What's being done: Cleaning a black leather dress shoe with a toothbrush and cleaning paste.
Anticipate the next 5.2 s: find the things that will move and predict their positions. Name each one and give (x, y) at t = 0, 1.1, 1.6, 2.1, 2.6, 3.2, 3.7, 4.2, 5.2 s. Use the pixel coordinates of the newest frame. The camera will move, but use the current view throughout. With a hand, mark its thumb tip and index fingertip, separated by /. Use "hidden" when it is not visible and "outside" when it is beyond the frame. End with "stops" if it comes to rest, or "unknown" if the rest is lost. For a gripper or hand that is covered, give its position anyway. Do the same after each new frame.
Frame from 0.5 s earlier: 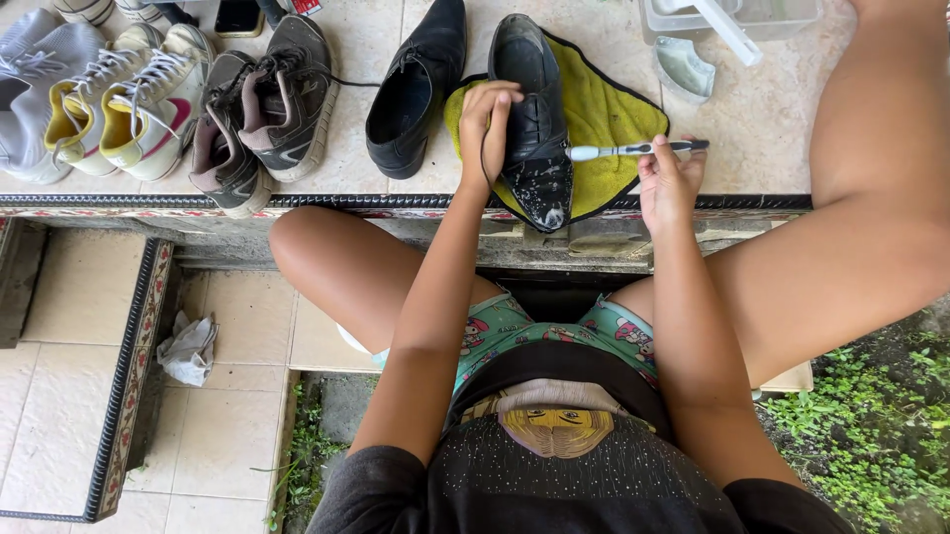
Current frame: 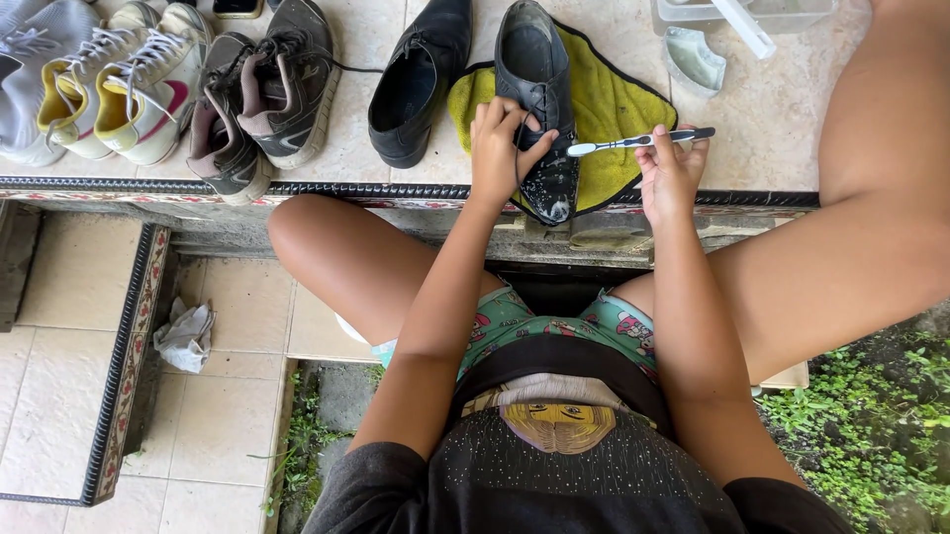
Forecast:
black and white toothbrush: (641, 141) (637, 143) (629, 147) (638, 138) (611, 140) (598, 142) (636, 140) (602, 145) (581, 143)
left hand: (557, 133)/(534, 131) (476, 124)/(471, 105) (526, 136)/(522, 133) (473, 133)/(478, 105) (481, 132)/(489, 114) (483, 130)/(493, 119) (480, 132)/(493, 123) stops
right hand: (664, 126)/(686, 127) (659, 131)/(681, 135) (651, 134)/(670, 136) (658, 130)/(675, 126) (633, 134)/(646, 128) (619, 136)/(641, 131) (656, 128)/(677, 127) (623, 136)/(642, 132) (601, 132)/(619, 131)

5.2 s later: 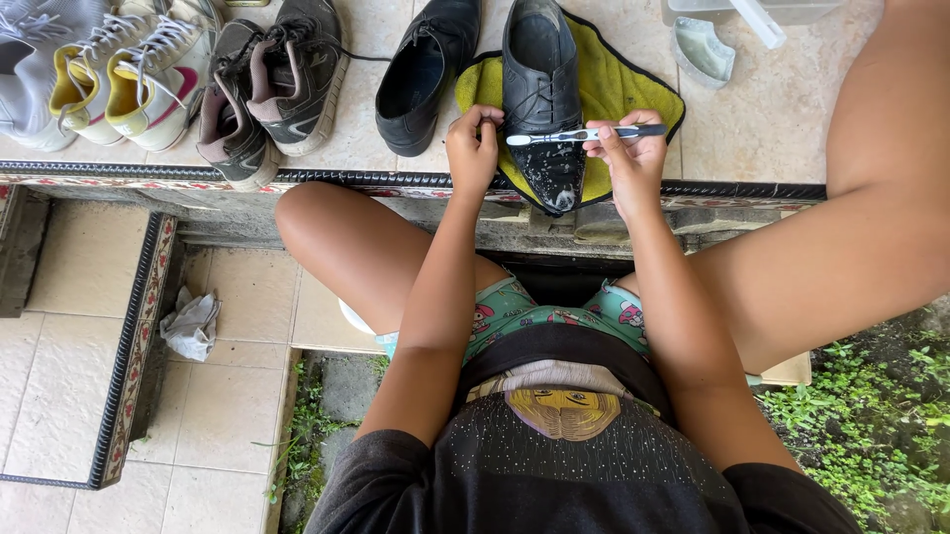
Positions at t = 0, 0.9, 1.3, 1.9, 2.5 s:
black and white toothbrush: (586, 135) (585, 126) (575, 115) (584, 125) (593, 132)
right hand: (607, 125)/(625, 123) (600, 99)/(622, 91) (586, 90)/(604, 74) (584, 96)/(600, 80) (602, 93)/(609, 83)

